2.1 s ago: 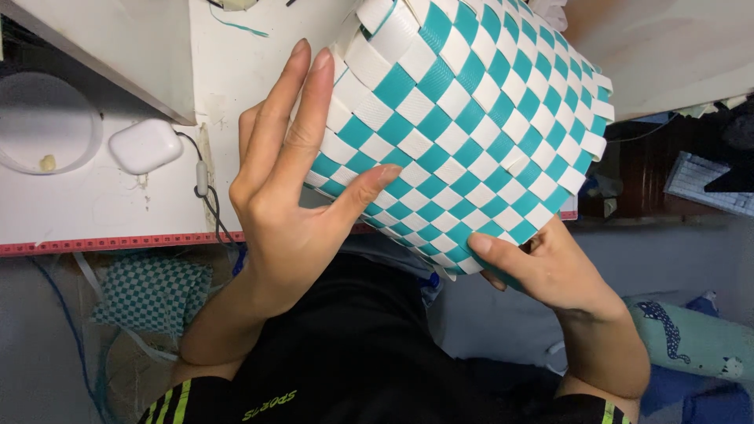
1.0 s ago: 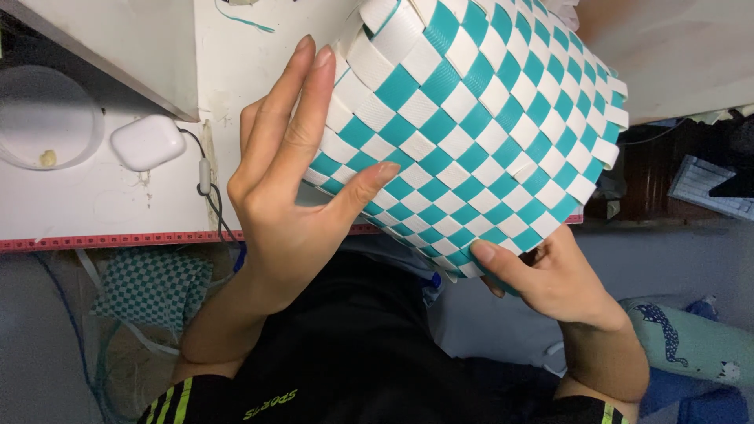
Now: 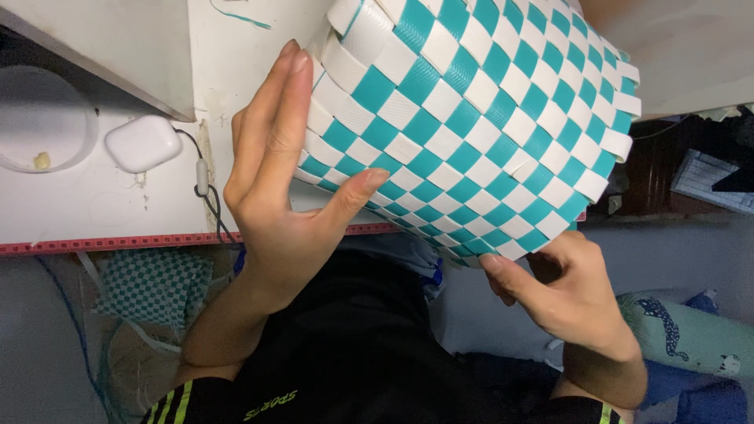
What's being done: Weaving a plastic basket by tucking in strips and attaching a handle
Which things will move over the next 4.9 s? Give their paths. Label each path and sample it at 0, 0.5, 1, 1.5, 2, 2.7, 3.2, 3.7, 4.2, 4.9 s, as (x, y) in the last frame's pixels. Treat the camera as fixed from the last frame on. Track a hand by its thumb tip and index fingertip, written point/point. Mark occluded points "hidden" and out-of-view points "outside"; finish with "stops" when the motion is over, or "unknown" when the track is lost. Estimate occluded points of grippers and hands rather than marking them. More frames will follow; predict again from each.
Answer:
teal and white woven basket: (469, 125) (475, 131) (401, 345) (416, 364) (410, 364) (405, 364) (406, 365) (407, 366) (414, 359) (415, 352)
teal plastic handle strip: hidden hidden hidden (545, 377) (543, 390) (538, 386) (522, 394) (523, 381) (531, 389) (537, 374)
left hand: (383, 164)/(300, 69) (368, 204)/(274, 109) (196, 410)/(164, 418) (458, 401)/(519, 269) (462, 400)/(508, 261) (454, 399)/(509, 254) (458, 416)/(508, 268) (468, 410)/(543, 325) (497, 399)/(508, 374) (508, 394)/(523, 351)
right hand: (487, 258)/(507, 286) (500, 264)/(515, 266) (540, 370)/(557, 380) (503, 368)/(531, 385) (491, 380)/(492, 378) (488, 378)/(475, 369) (516, 412)/(533, 371) (540, 391)/(556, 376) (550, 376)/(557, 346) (544, 349)/(548, 337)

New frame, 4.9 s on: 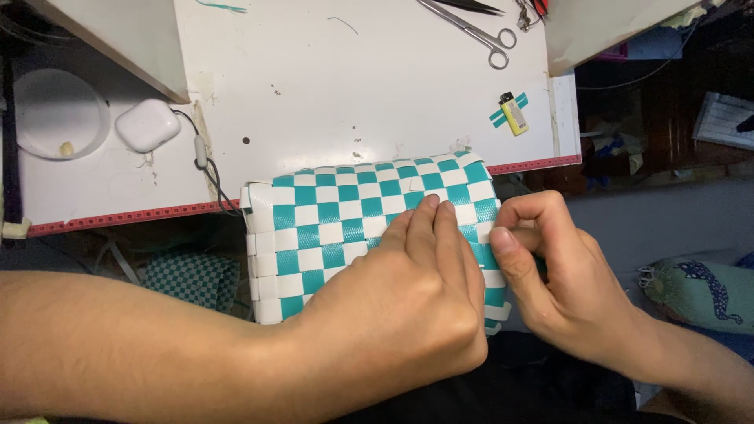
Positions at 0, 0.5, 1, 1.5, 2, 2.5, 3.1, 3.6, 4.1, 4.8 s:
teal and white woven basket: (375, 250) (382, 257) (382, 271) (381, 273) (381, 271) stops
teal plastic handle strip: (485, 256) (548, 253) (513, 300) (517, 305) (519, 306) (523, 309) (512, 304) (545, 243) (561, 251) (558, 238)
left hand: (449, 263)/(462, 228) (454, 268)/(464, 232) (442, 273)/(456, 218) (444, 279)/(451, 217) (443, 278)/(442, 218) (446, 281)/(442, 220) (439, 272)/(438, 214) (437, 278)/(434, 221) (437, 280)/(434, 224) (435, 272)/(437, 214)
right hand: (497, 240)/(504, 232) (489, 260)/(481, 225) (459, 293)/(479, 308) (464, 303)/(467, 318) (461, 305)/(486, 324) (477, 302)/(506, 319) (468, 306)/(489, 313) (488, 312)/(482, 296) (485, 332)/(474, 303) (484, 324)/(469, 296)

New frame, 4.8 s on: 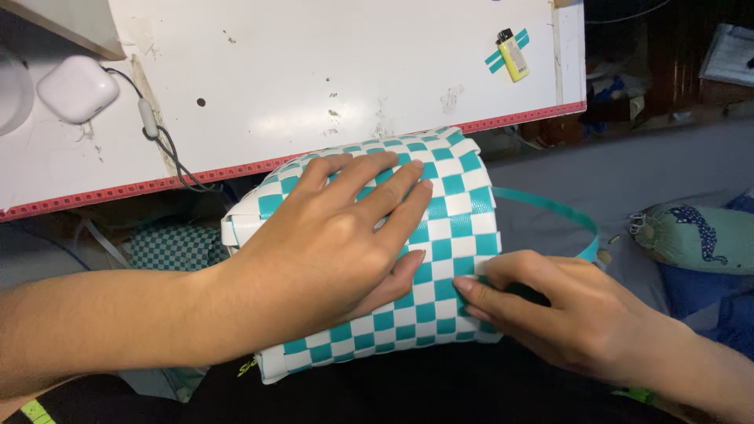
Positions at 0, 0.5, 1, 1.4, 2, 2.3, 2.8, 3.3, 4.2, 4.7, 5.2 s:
teal and white woven basket: (365, 253) (367, 252) (367, 248) (365, 249) (368, 251) (365, 249) (356, 249) (351, 273) (300, 223) (284, 203) (291, 198)
teal plastic handle strip: (568, 212) (581, 204) (604, 204) (590, 203) (531, 283) (512, 286) (495, 287) (495, 295) (431, 195) (409, 184) (412, 181)
left hand: (423, 257)/(424, 188) (423, 257)/(423, 189) (422, 250)/(422, 182) (419, 248)/(420, 183) (425, 306)/(463, 263) (417, 305)/(456, 260) (411, 303)/(450, 259) (451, 278)/(488, 243) (361, 317)/(313, 189) (327, 306)/(292, 169) (340, 306)/(304, 161)
right hand: (480, 310)/(464, 281) (480, 310)/(487, 305) (461, 299)/(486, 294) (466, 298)/(472, 284) (482, 283)/(514, 239) (464, 286)/(450, 281) (442, 285)/(441, 301) (446, 295)/(453, 307) (379, 190)/(368, 178) (369, 181)/(381, 193) (371, 182)/(376, 187)

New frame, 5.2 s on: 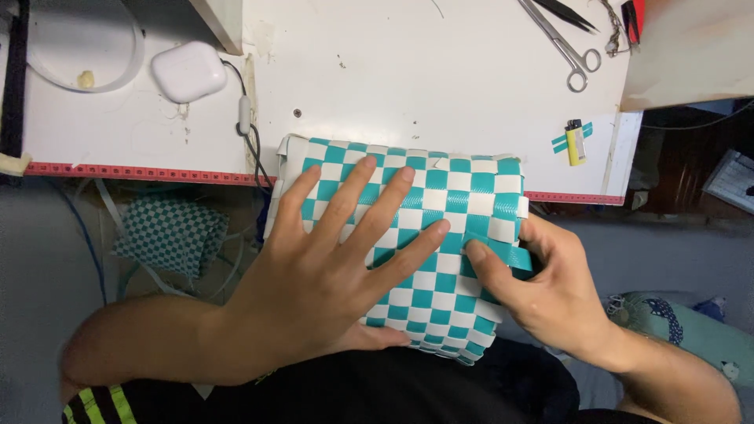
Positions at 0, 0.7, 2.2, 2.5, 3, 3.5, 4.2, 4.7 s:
teal and white woven basket: (398, 241) (403, 245) (415, 248) (415, 253) (433, 255) (426, 255) (423, 249) (426, 248)
teal plastic handle strip: (514, 254) (527, 263) (531, 261) (535, 261) (535, 255) stops
black tweezers: (565, 13) (565, 13) (565, 13) (565, 13) (523, 73) (436, 196) (437, 255) (435, 253)
left hand: (428, 358)/(443, 221) (436, 344)/(457, 225) (434, 294)/(463, 224) (507, 34)/(506, 46) (599, 31)/(602, 31) (495, 232)/(493, 213) (390, 253)/(429, 238) (391, 255)/(438, 233)
right hand: (474, 245)/(471, 248) (484, 248)/(495, 277) (495, 248)/(505, 270) (504, 250)/(485, 259) (505, 245)/(519, 271) (509, 250)/(519, 273) (506, 245)/(526, 271) (511, 243)/(516, 264)

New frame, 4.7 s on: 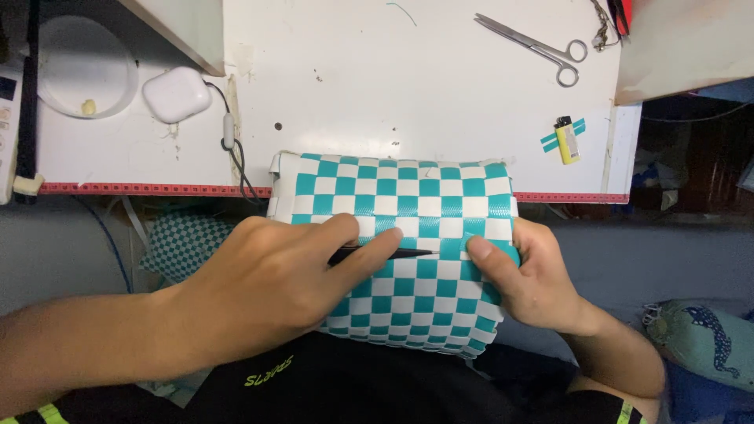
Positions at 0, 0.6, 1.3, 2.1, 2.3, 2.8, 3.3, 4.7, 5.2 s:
teal plastic handle strip: (507, 251) (508, 253) (509, 268) (512, 277) (510, 280) (493, 271) (490, 277) (524, 288) (549, 291)
black tweezers: (386, 252) (391, 249) (401, 258) (403, 261) (402, 264) (400, 265) (401, 269) (404, 268) (406, 273)
left hand: (347, 256)/(389, 232) (380, 243)/(409, 230) (392, 241)/(381, 254) (400, 253)/(388, 255) (397, 256)/(389, 259) (395, 260)/(390, 259) (402, 271)/(392, 266) (411, 276)/(400, 265) (407, 277)/(403, 271)
right hand: (477, 242)/(488, 264) (477, 241)/(485, 264) (477, 257)/(504, 283) (467, 270)/(464, 292) (464, 276)/(492, 302) (469, 274)/(513, 302) (467, 277)/(519, 302) (492, 274)/(468, 260) (494, 286)/(565, 324)

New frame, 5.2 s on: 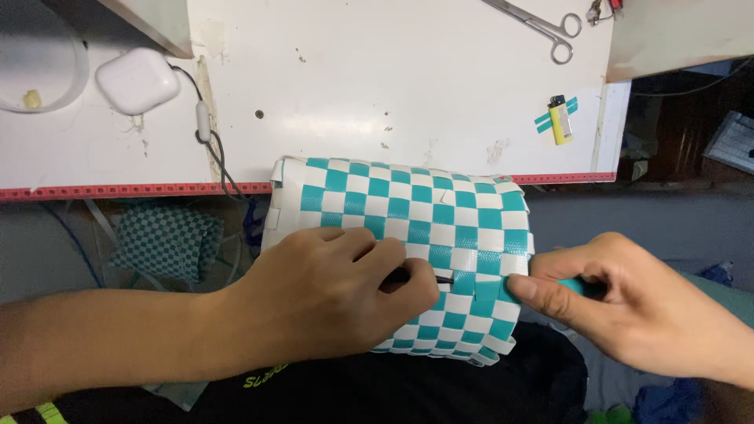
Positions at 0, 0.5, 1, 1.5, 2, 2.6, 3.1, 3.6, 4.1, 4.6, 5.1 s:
teal plastic handle strip: (563, 286) (545, 280) (527, 274) (526, 278) (526, 277) (525, 275) (531, 289) (527, 284) (521, 276) (529, 284) (527, 281)
right hand: (506, 283)/(580, 318) (485, 271)/(511, 293) (468, 275)/(527, 297) (471, 279)/(530, 291) (474, 276)/(513, 304) (476, 259)/(509, 300) (482, 279)/(517, 309) (470, 291)/(515, 293) (484, 280)/(504, 294) (481, 287)/(484, 288) (475, 279)/(493, 303)

